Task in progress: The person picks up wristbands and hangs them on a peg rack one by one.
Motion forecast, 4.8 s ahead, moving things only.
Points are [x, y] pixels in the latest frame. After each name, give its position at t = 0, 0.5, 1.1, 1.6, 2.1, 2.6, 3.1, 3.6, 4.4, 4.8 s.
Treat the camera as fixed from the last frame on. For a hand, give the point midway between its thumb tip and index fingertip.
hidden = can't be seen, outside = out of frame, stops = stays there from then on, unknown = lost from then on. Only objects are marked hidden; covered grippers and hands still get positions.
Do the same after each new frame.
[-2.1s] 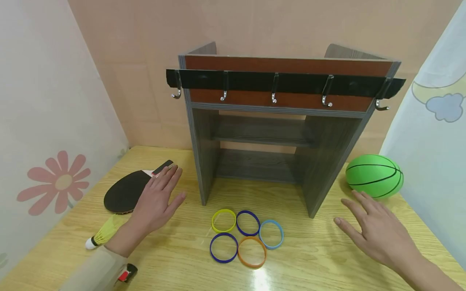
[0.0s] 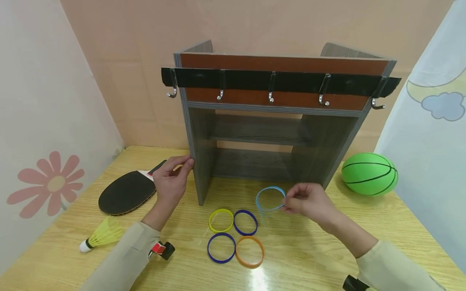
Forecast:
light blue wristband: [271, 200] [254, 165] [218, 140] [184, 116] [179, 105] [179, 109] [177, 111] stops
right hand: [290, 205] [275, 175] [241, 149] [207, 126] [200, 117] [197, 121] [196, 122] [215, 145] [253, 207] [259, 222]

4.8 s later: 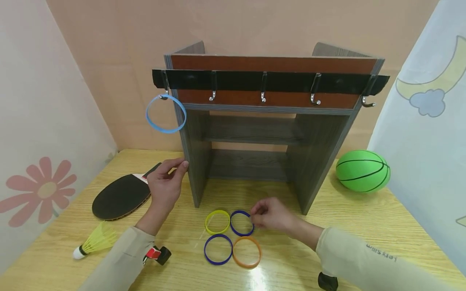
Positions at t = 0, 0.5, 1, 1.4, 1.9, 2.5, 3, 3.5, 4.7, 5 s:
dark blue wristband: [242, 223] [242, 223] [243, 223] [245, 223] [249, 217] [250, 193] [244, 166] [228, 139] [219, 115] [219, 118]
right hand: [255, 222] [253, 224] [254, 225] [257, 224] [264, 220] [268, 204] [264, 180] [249, 153] [239, 130] [238, 133]

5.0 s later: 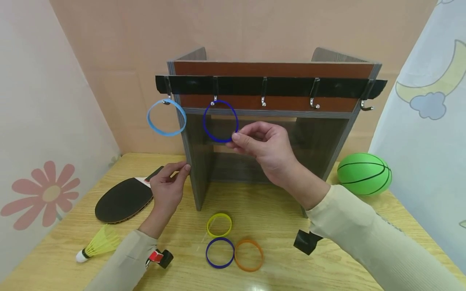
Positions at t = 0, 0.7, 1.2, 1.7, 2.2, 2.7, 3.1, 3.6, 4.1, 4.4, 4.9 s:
orange wristband: [249, 255] [249, 255] [249, 255] [249, 255] [249, 255] [251, 254] [253, 252] [256, 252] [260, 245] [262, 228] [264, 194]
right hand: [239, 136] [255, 183] [262, 230] [263, 246] [260, 250] [261, 250] [263, 245] [271, 248] [279, 249] [282, 234] [286, 204]

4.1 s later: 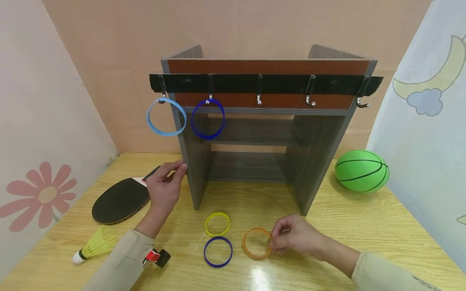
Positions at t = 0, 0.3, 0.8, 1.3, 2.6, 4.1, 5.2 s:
orange wristband: [257, 243] [260, 227] [260, 193] [254, 161] [264, 117] [258, 119] [258, 119]
right hand: [277, 247] [280, 233] [283, 203] [277, 174] [281, 133] [261, 201] [236, 255]

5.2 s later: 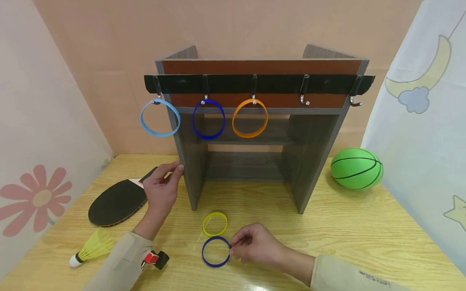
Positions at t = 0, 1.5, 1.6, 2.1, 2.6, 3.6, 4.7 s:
dark blue wristband: [216, 251] [220, 261] [222, 261] [233, 262] [248, 253] [279, 177] [303, 115]
right hand: [234, 254] [235, 258] [236, 258] [250, 260] [269, 252] [303, 190] [319, 137]

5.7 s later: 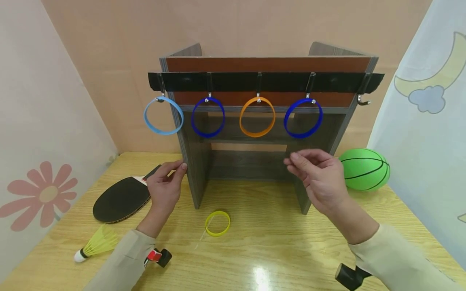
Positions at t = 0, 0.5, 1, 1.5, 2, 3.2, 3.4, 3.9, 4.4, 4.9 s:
yellow wristband: [218, 223] [218, 223] [218, 223] [218, 223] [217, 223] [229, 230] [237, 231] [255, 225] [277, 205] [301, 182]
right hand: [299, 158] [255, 209] [239, 228] [232, 227] [229, 226] [243, 230] [252, 232] [274, 232] [300, 215] [327, 198]

